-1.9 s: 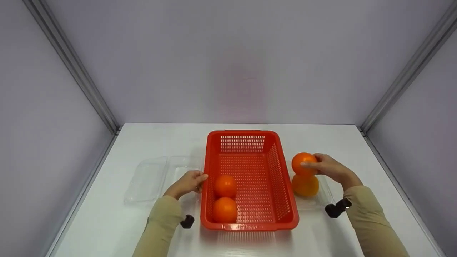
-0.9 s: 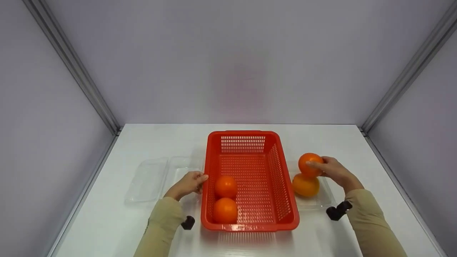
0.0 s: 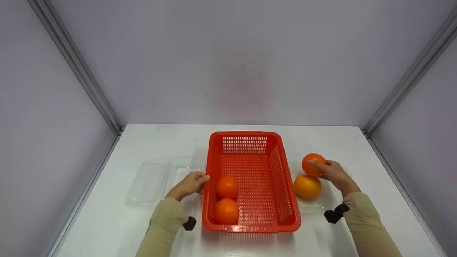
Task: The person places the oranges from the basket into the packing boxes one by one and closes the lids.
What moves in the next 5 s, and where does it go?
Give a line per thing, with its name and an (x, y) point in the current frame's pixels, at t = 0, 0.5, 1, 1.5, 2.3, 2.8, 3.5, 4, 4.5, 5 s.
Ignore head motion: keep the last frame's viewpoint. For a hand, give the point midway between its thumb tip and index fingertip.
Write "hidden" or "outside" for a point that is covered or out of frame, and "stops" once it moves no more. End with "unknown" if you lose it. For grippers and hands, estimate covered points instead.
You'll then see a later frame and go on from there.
orange: (314, 165) (311, 169) (309, 170) (307, 171) stops
right hand: (313, 160) (308, 164) (306, 166) (306, 168) (309, 172) (313, 171) (312, 171) (314, 173) (315, 177) (317, 178)

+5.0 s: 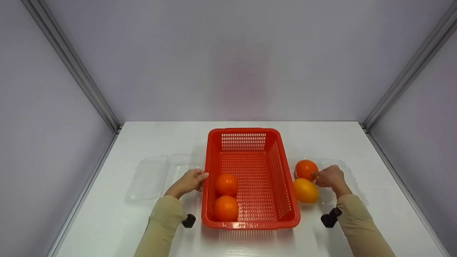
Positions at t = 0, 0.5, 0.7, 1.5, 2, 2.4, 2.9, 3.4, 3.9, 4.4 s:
right hand: (316, 174) (315, 173) (316, 171) (305, 169) (294, 172) (300, 176) (306, 189) (307, 189) (310, 189) (312, 186)

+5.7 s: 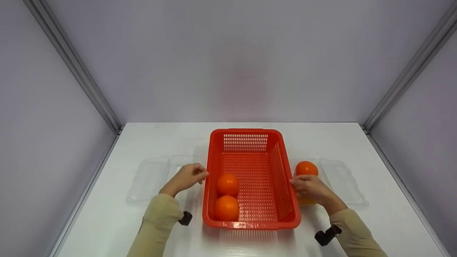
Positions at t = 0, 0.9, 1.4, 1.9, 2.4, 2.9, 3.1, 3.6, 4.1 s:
orange: (228, 185) (228, 185) (228, 185) (228, 185) (228, 185) (230, 185) (231, 185) (232, 183) (238, 172)
left hand: (209, 173) (226, 168) (230, 171) (233, 174) (235, 181) (237, 184) (238, 183) (240, 180) (245, 171)

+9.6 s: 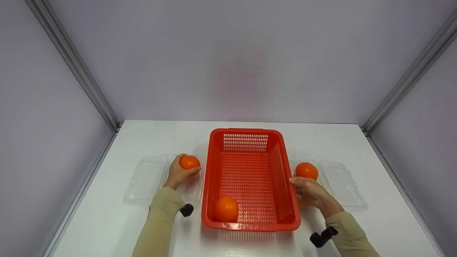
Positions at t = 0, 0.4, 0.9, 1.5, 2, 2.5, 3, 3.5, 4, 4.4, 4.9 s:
left hand: (194, 160) (195, 162) (195, 163) (194, 163) (193, 162) (191, 161) (189, 159) (189, 155) (191, 150) (195, 148) (203, 148)

